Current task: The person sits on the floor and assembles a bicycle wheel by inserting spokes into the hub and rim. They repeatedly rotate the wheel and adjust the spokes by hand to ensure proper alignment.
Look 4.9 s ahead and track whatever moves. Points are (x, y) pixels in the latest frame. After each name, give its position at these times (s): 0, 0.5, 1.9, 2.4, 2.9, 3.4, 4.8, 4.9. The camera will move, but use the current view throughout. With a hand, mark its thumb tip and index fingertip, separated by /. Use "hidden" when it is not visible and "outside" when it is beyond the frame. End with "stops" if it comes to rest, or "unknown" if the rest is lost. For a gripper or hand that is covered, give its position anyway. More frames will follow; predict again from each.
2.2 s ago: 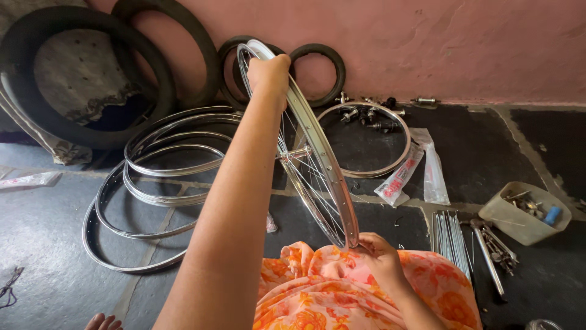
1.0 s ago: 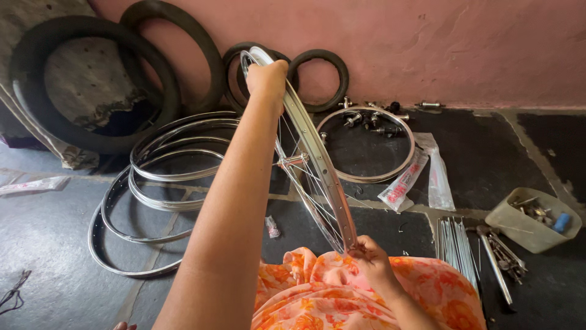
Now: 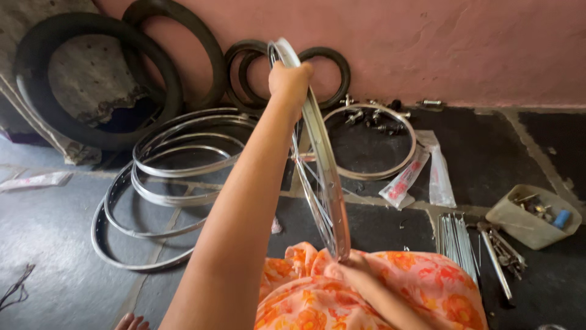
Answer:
silver spoked bicycle wheel: (309, 156) (297, 152) (312, 165) (332, 165) (335, 171) (339, 170) (332, 169) (333, 169)
left hand: (308, 68)/(295, 68) (285, 59)/(278, 63) (296, 129)/(303, 113) (302, 160)/(319, 132) (289, 217)/(310, 182) (283, 205)/(303, 164) (287, 212)/(306, 168) (287, 213)/(306, 169)
right hand: (333, 266)/(334, 262) (349, 250)/(344, 245) (335, 181)/(331, 194) (355, 185)/(353, 195) (358, 192)/(358, 202) (359, 186)/(361, 196) (341, 181)/(339, 167) (343, 179)/(339, 170)

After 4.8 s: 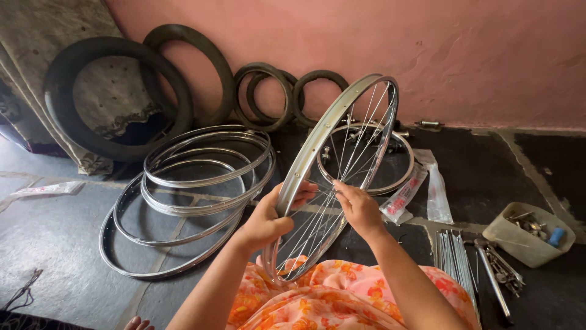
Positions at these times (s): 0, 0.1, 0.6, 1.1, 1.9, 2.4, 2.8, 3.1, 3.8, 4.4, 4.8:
silver spoked bicycle wheel: (332, 183) (333, 184) (336, 186) (335, 183) (337, 183) (335, 176) (318, 179) (312, 184) (342, 183) stops
left hand: (287, 223)/(307, 181) (288, 224)/(306, 182) (292, 237)/(306, 195) (295, 216)/(298, 194) (313, 216)/(326, 199) (300, 191)/(307, 185) (305, 131)/(308, 131) (319, 97)/(319, 105) (330, 110)/(316, 98) (374, 208)/(378, 184) (392, 211)/(388, 188)
right hand: (341, 196)/(340, 182) (343, 194)/(339, 185) (347, 193)/(342, 186) (344, 198)/(338, 189) (344, 202)/(338, 191) (372, 204)/(375, 191) (343, 256)/(339, 246) (329, 270)/(326, 250) (348, 264)/(341, 249) (389, 253)/(391, 227) (399, 201)/(396, 193)

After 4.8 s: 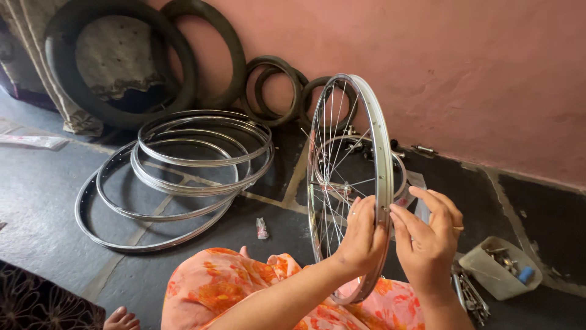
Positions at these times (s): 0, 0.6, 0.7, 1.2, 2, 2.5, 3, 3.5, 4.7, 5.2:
silver spoked bicycle wheel: (344, 190) (346, 190) (347, 190) (346, 190) (306, 184) (318, 184) (318, 186) (322, 186) (333, 184) (340, 188)
left hand: (382, 224)/(383, 201) (381, 234)/(385, 205) (380, 234)/(384, 205) (379, 236)/(382, 211) (255, 228)/(265, 199) (271, 231)/(285, 197) (264, 233)/(278, 200) (271, 229)/(285, 197) (359, 133)/(358, 111) (371, 123)/(361, 105)
right hand: (393, 215)/(393, 207) (389, 220)/(387, 213) (390, 222)/(389, 211) (386, 221)/(390, 219) (331, 219)/(335, 213) (340, 206)/(347, 212) (341, 212)/(349, 214) (345, 212)/(351, 214) (312, 207)/(305, 198) (342, 224)/(354, 218)

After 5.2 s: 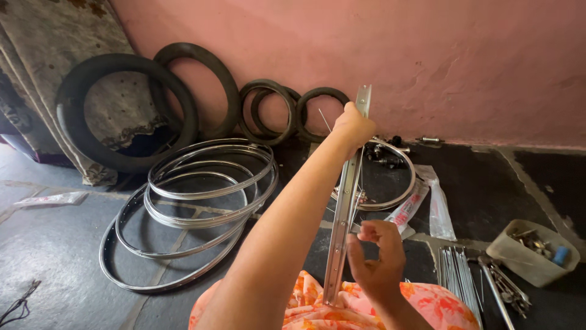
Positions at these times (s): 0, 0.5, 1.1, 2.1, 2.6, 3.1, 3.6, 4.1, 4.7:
silver spoked bicycle wheel: (348, 195) (348, 195) (347, 194) (350, 195) (350, 195) (353, 191) (345, 183) (346, 195) (350, 194)
left hand: (365, 126)/(354, 111) (365, 127)/(353, 112) (365, 127)/(353, 111) (367, 127)/(356, 112) (367, 127)/(356, 113) (367, 126)/(355, 110) (355, 124)/(329, 94) (349, 121)/(327, 89) (357, 117)/(333, 87)
right hand: (353, 232)/(364, 225) (340, 225)/(359, 219) (341, 233)/(345, 215) (343, 259)/(350, 246) (342, 257)/(353, 251) (347, 251)/(350, 248) (350, 251)/(340, 248) (381, 240)/(369, 218) (391, 264)/(392, 248)

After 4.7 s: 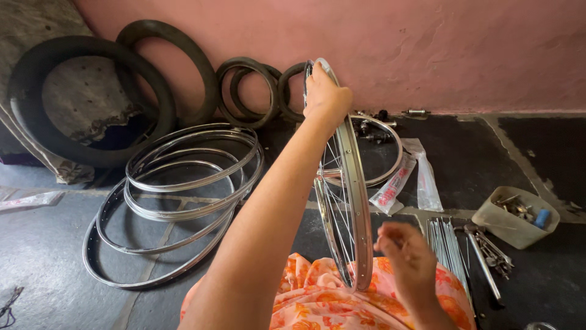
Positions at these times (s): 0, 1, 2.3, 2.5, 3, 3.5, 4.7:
left hand: (340, 93)/(314, 61) (345, 91)/(314, 62) (330, 90)/(304, 60) (330, 90)/(303, 60) (336, 88)/(307, 59) (319, 84)/(295, 56) (328, 84)/(304, 56)
right hand: (381, 240)/(381, 225) (358, 268)/(378, 246) (368, 262)/(364, 253) (367, 259)/(366, 252) (374, 255)/(372, 250) (366, 283)/(362, 271) (347, 283)/(350, 274)

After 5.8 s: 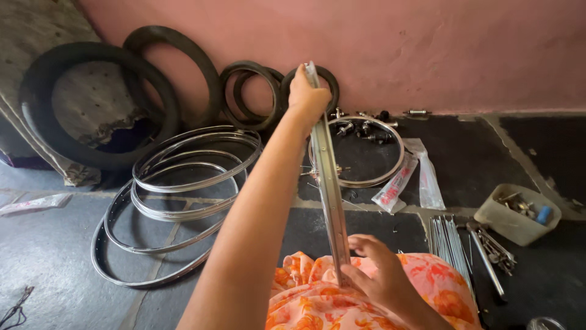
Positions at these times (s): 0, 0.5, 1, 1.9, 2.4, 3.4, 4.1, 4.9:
silver spoked bicycle wheel: (327, 172) (312, 176) (322, 182) (326, 179) (319, 181) (324, 179) (323, 180) (320, 181)
left hand: (324, 96)/(301, 64) (304, 112)/(288, 73) (322, 131)/(312, 79) (293, 191)/(289, 149) (268, 213)/(268, 170) (276, 200)/(276, 163) (265, 204)/(267, 164) (289, 128)/(294, 106)
right hand: (348, 270)/(351, 247) (315, 277)/(316, 276) (364, 200)/(359, 207) (356, 190)/(358, 199) (348, 200)/(352, 209) (350, 202)/(355, 204) (348, 174)/(341, 177) (348, 194)/(342, 195)

